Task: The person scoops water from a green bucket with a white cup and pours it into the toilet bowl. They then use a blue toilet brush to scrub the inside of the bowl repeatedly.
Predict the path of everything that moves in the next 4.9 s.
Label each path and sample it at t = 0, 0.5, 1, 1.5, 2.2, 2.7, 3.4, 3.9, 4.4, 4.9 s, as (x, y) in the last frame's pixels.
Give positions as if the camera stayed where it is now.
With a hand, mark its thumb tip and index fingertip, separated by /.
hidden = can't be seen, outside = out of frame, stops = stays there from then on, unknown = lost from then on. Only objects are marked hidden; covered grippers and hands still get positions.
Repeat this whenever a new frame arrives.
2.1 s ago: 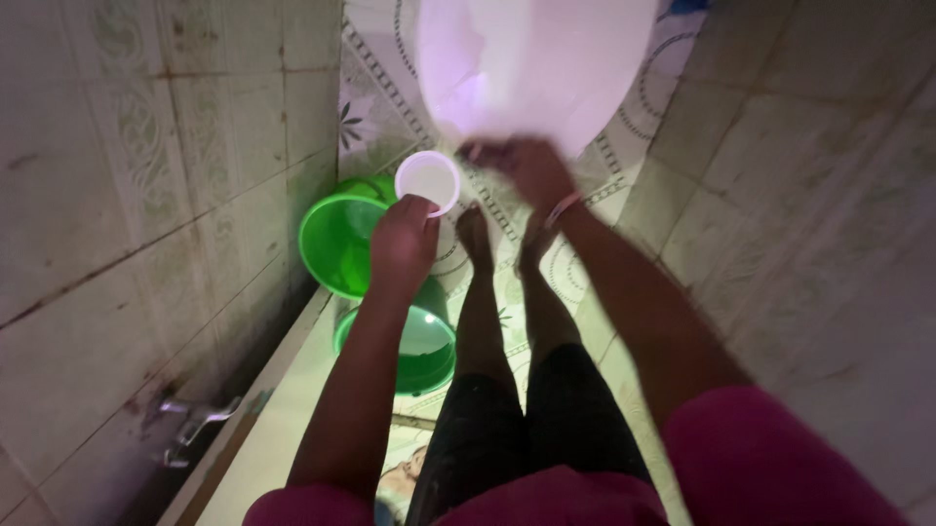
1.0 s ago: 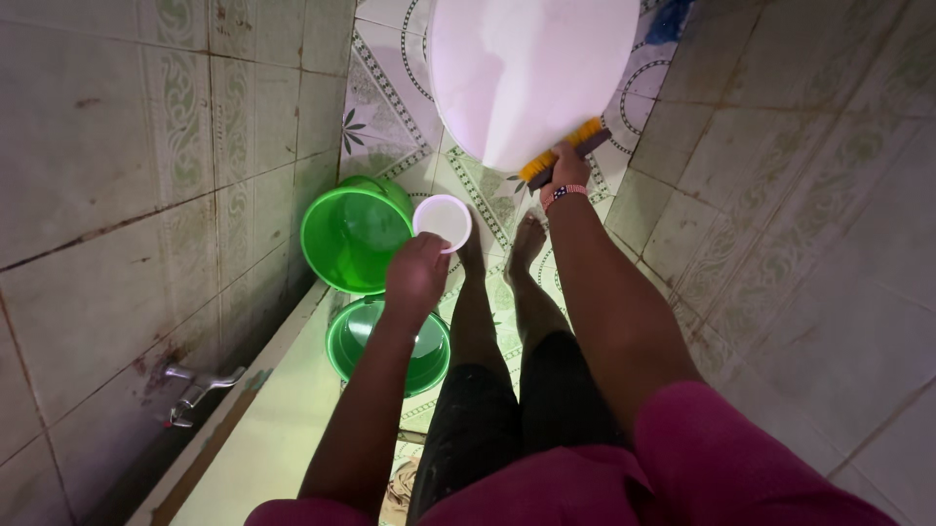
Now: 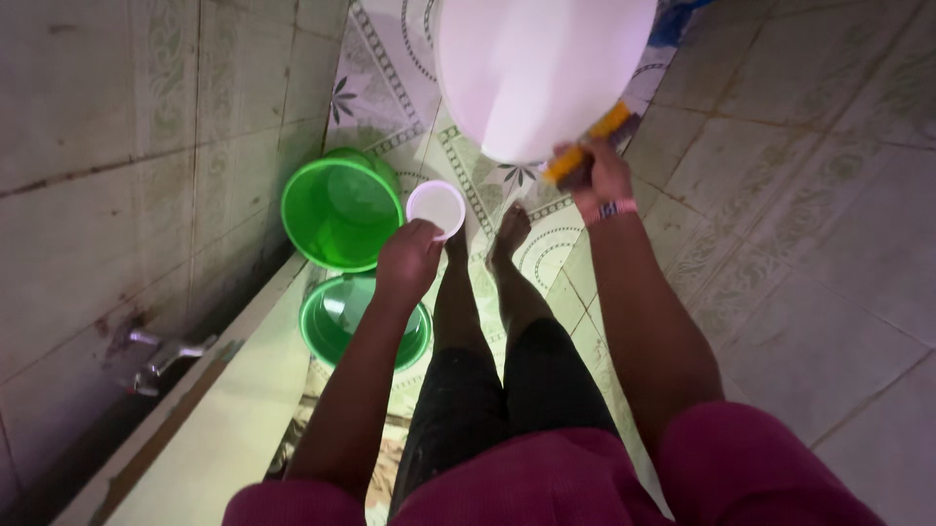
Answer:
white plastic cup: (436, 209) (474, 171) (504, 174) (539, 44) (341, 239) (342, 214) (336, 203) (331, 194) (326, 165) (319, 126)
yellow-bristled scrub brush: (592, 145) (571, 136) (678, 111) (523, 152) (379, 191) (366, 177) (368, 175) (369, 159) (431, 134) (374, 104)
white toilet lid: (544, 61) (539, 70) (574, 65) hidden hidden hidden hidden hidden outside outside
left hand: (442, 239)/(440, 232) (469, 210)/(468, 202) (502, 218)/(495, 211) (516, 81)/(514, 70) (358, 262)/(357, 253) (358, 232)/(359, 227) (378, 196)/(380, 190) (339, 225)/(344, 210) (401, 242)/(399, 238) (331, 162)/(327, 163)
right hand: (585, 143)/(585, 137) (567, 128)/(568, 122) (668, 114)/(672, 96) unknown

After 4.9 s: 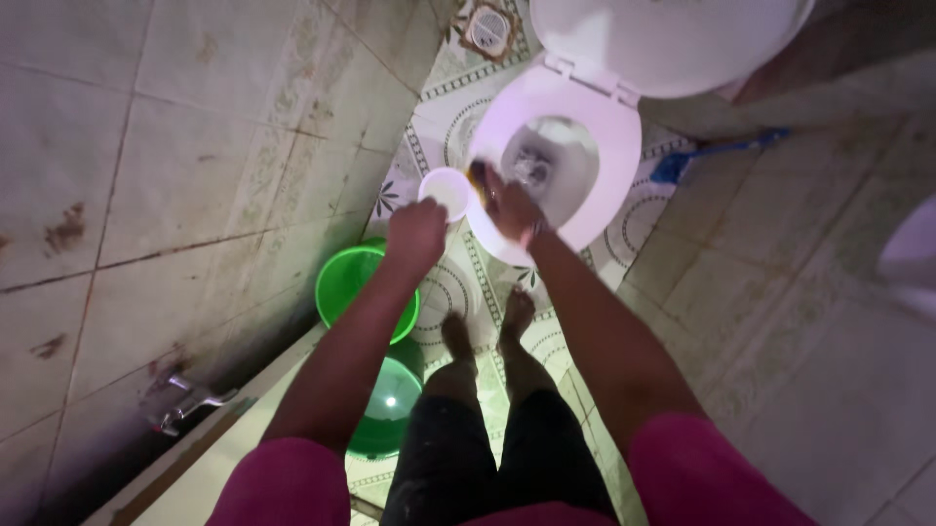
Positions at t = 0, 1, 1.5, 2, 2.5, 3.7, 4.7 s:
white plastic cup: (445, 193) (473, 213) (490, 191) (509, 167) (426, 248) (455, 236) (374, 363)
yellow-bristled scrub brush: (484, 187) (573, 246) (572, 234) (549, 202) (553, 260) (630, 122) (439, 308)
white toilet seat: (554, 164) (554, 164) (554, 164) (554, 164) (587, 189) hidden hidden
left hand: (445, 226)/(440, 226) (470, 245)/(467, 242) (550, 289)/(546, 283) (504, 202)/(500, 193) (427, 279)/(427, 271) (456, 275)/(454, 263) (385, 390)/(384, 385)
right hand: (486, 205)/(491, 171) (572, 237)/(572, 253) (567, 246)/(577, 227) (553, 216)/(568, 185) (553, 274)/(562, 248) (630, 136)/(641, 100) (439, 328)/(441, 293)

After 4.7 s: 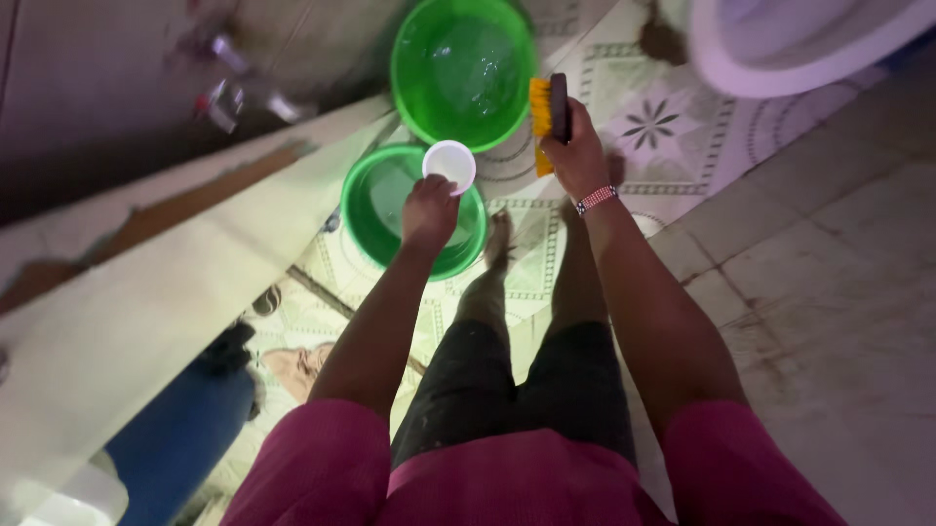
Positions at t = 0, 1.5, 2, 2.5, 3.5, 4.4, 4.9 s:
white plastic cup: (449, 167) (506, 185) outside outside outside (403, 274) (416, 254)
yellow-bristled scrub brush: (550, 120) (564, 152) outside outside outside (470, 228) (463, 217)
left hand: (453, 200)/(452, 194) (494, 230)/(498, 218) outside outside (617, 69)/(608, 56) (412, 304)/(407, 297) (420, 283)/(416, 279)
right hand: (543, 144)/(558, 102) (552, 175)/(569, 143) outside outside (703, 41)/outside (469, 248)/(494, 198) (462, 232)/(474, 207)

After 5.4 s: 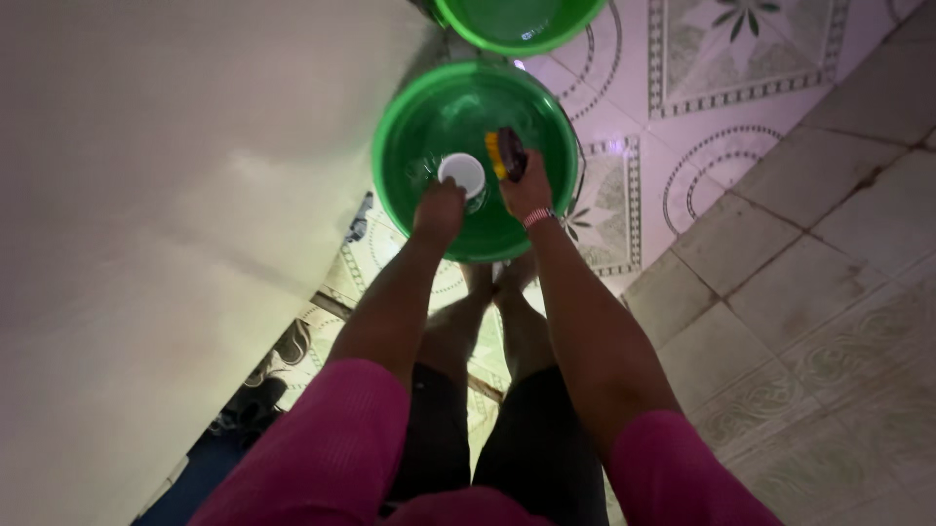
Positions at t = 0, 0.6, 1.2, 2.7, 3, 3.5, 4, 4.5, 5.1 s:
white plastic cup: (461, 175) (465, 167) (579, 517) hidden hidden hidden hidden hidden (822, 222)
yellow-bristled scrub brush: (505, 155) (497, 172) (716, 412) hidden hidden hidden outside outside outside
left hand: (459, 201)/(460, 197) (452, 203)/(465, 192) outside unknown
right hand: (506, 181)/(524, 154) (495, 195)/(516, 168) (686, 425)/(770, 395) unknown

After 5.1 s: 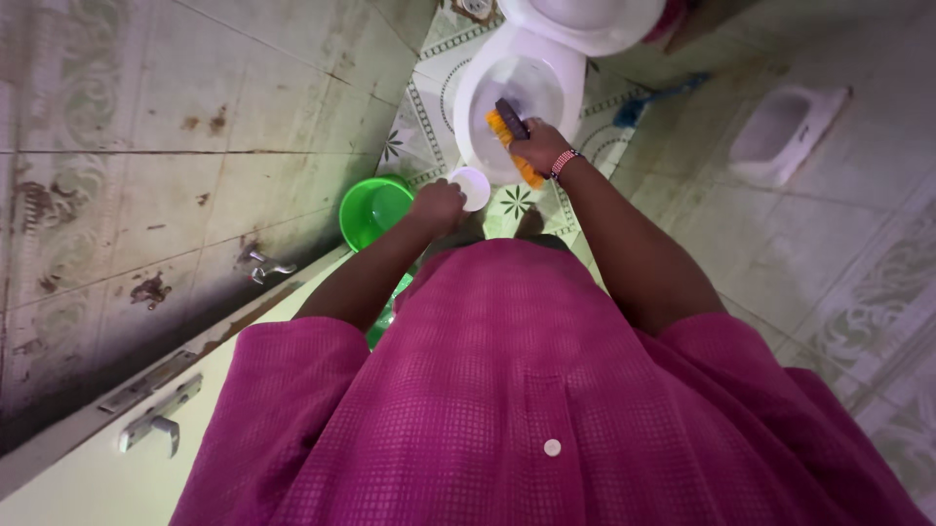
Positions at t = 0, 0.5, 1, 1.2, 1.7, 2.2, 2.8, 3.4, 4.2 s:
white plastic cup: (468, 188) (524, 212) (605, 48) (566, 16) (523, 52) outside outside outside outside
yellow-bristled scrub brush: (513, 139) (569, 150) (631, 62) (649, 29) (668, 70) outside outside outside outside
left hand: (464, 216)/(455, 208) (559, 194)/(539, 185) (605, 79)/(583, 63) (557, 61)/(545, 48) (524, 83)/(513, 73) outside outside outside outside
right hand: (509, 144)/(518, 131) (563, 152)/(574, 147) (616, 69)/(628, 57) (644, 49)/(670, 10) (653, 79)/(685, 51) outside outside outside outside

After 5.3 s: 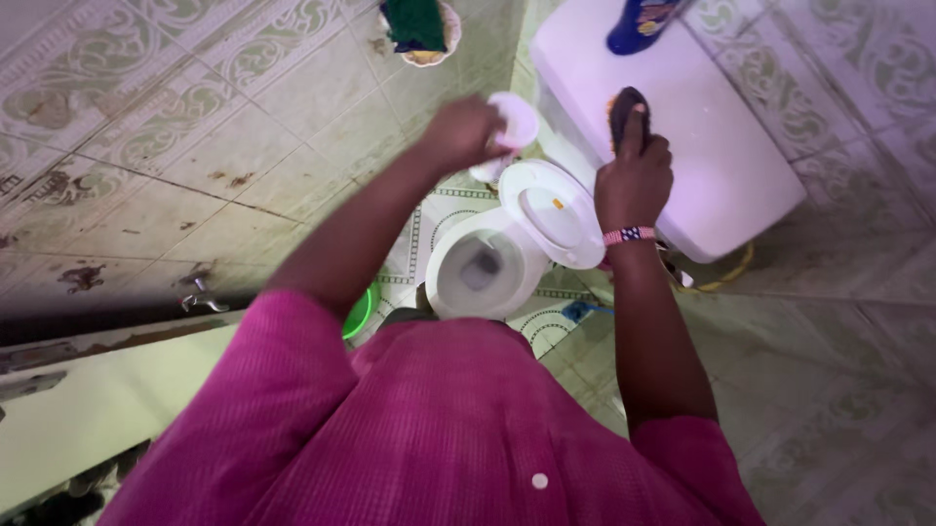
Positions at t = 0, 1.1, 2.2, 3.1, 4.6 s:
white plastic cup: (506, 129) (345, 362) (339, 389) (349, 390) (388, 438)
yellow-bristled scrub brush: (629, 126) (437, 347) (414, 360) (395, 366) (448, 421)
left hand: (508, 155)/(500, 135) (349, 389)/(347, 383) (339, 415)/(335, 412) (351, 405)/(344, 402) (376, 466)/(377, 459)
right hand: (621, 161)/(643, 105) (428, 360)/(434, 318) (411, 366)/(424, 337) (394, 370)/(402, 351) (440, 434)/(463, 401)

